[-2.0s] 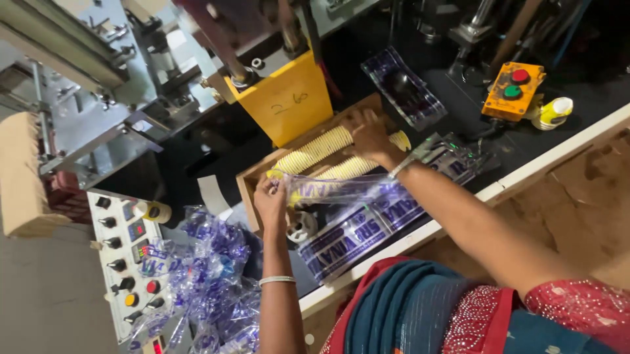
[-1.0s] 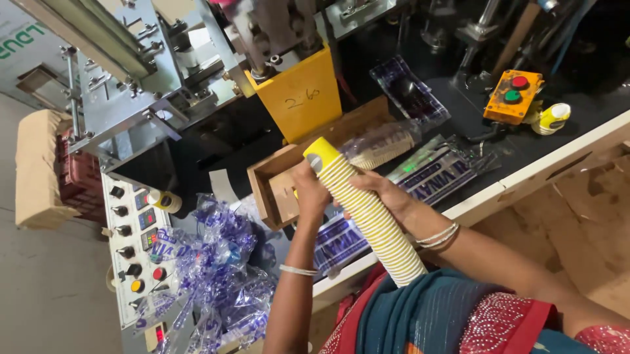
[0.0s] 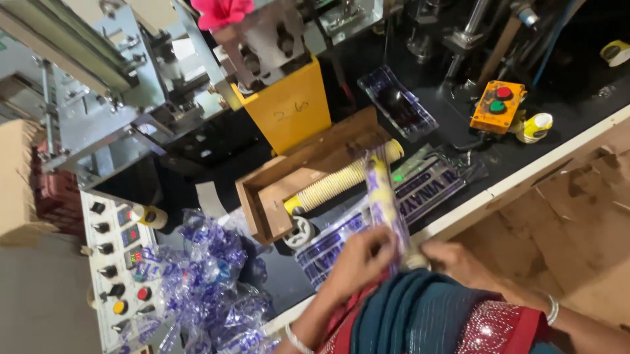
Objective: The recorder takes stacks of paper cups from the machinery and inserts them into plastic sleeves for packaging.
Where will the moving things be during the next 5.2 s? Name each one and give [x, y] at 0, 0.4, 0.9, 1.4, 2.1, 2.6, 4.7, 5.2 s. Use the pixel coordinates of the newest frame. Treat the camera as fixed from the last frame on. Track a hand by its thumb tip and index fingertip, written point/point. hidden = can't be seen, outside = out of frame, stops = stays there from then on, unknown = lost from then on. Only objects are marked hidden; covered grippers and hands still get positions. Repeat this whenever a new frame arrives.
long stack of yellow paper cups: [385, 205] [361, 162] [396, 211] [491, 249] [424, 208] [396, 242] hidden hidden
clear plastic sleeve with purple print: [385, 205] [369, 168] [392, 197] [487, 246] [428, 197] [395, 234] hidden hidden
long stack of yellow paper cups: [343, 180] [343, 180] [343, 180] [343, 180] [343, 180] [343, 180] [357, 177] [341, 146]
left hand: [392, 248]/[394, 247] [482, 248]/[487, 234] [361, 169]/[360, 159] [431, 274]/[432, 272] [396, 145]/[417, 162] [401, 194]/[403, 192] [308, 216]/[300, 191] [305, 180]/[288, 153]
right hand: [424, 273]/[426, 265] [446, 234]/[433, 182] [455, 196]/[431, 193] [509, 203]/[499, 184] [495, 138]/[475, 133] [407, 179]/[398, 170] [398, 149]/[401, 142] [394, 132]/[400, 117]

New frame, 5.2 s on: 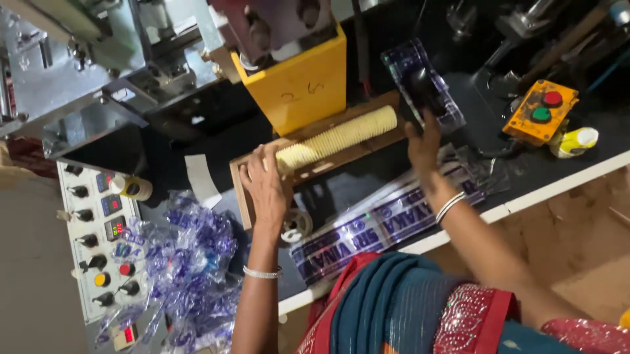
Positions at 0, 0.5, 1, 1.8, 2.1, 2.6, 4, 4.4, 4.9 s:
long stack of yellow paper cups: [337, 139] [308, 147] [292, 156] stops
short stack of yellow paper cups: hidden hidden [387, 155] [300, 198] stops
left hand: [293, 175]/[275, 147] [348, 151]/[365, 124] [348, 175]/[355, 151] [257, 178]/[241, 173] [260, 177]/[253, 170] [264, 172]/[260, 168] [281, 164]/[275, 162] [287, 162]/[283, 159] [296, 158]/[291, 154]
right hand: [397, 127]/[406, 111] [376, 130]/[380, 121] [390, 163]/[395, 164] [409, 180]/[408, 174] [408, 184]/[407, 179] [408, 186]/[406, 180] [405, 186]/[402, 180] stops

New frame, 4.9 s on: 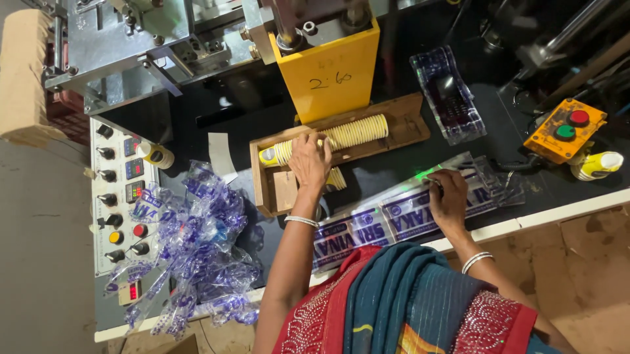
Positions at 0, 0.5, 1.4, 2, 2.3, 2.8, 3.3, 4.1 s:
left hand: [328, 143]/[323, 138] [335, 139]/[331, 134] [347, 135]/[345, 125] [358, 133]/[349, 130] [365, 131]/[357, 130] [370, 132]/[360, 132] [382, 121]/[373, 109] [362, 179]/[363, 148]
right hand: [433, 185]/[430, 177] [434, 183]/[431, 176] [433, 180]/[431, 172] [434, 180]/[433, 173] [436, 180]/[434, 172] [435, 179]/[433, 173] [440, 176]/[439, 169] [399, 162]/[402, 162]

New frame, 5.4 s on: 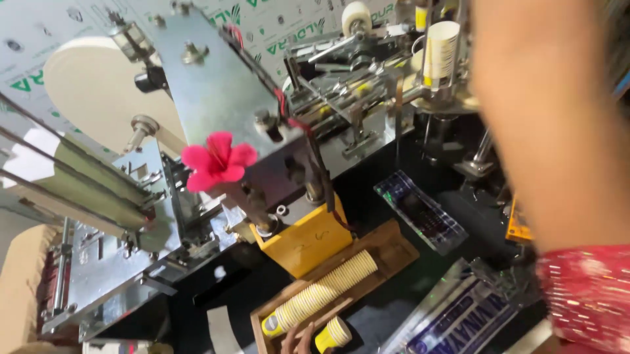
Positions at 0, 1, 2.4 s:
clear plastic sleeve with purple print: [455, 315] [455, 315] [395, 216]
left hand: [320, 333]/[307, 321] outside outside/[191, 327]
right hand: [475, 51]/[505, 42] [411, 268]/[417, 258] [355, 246]/[365, 250]

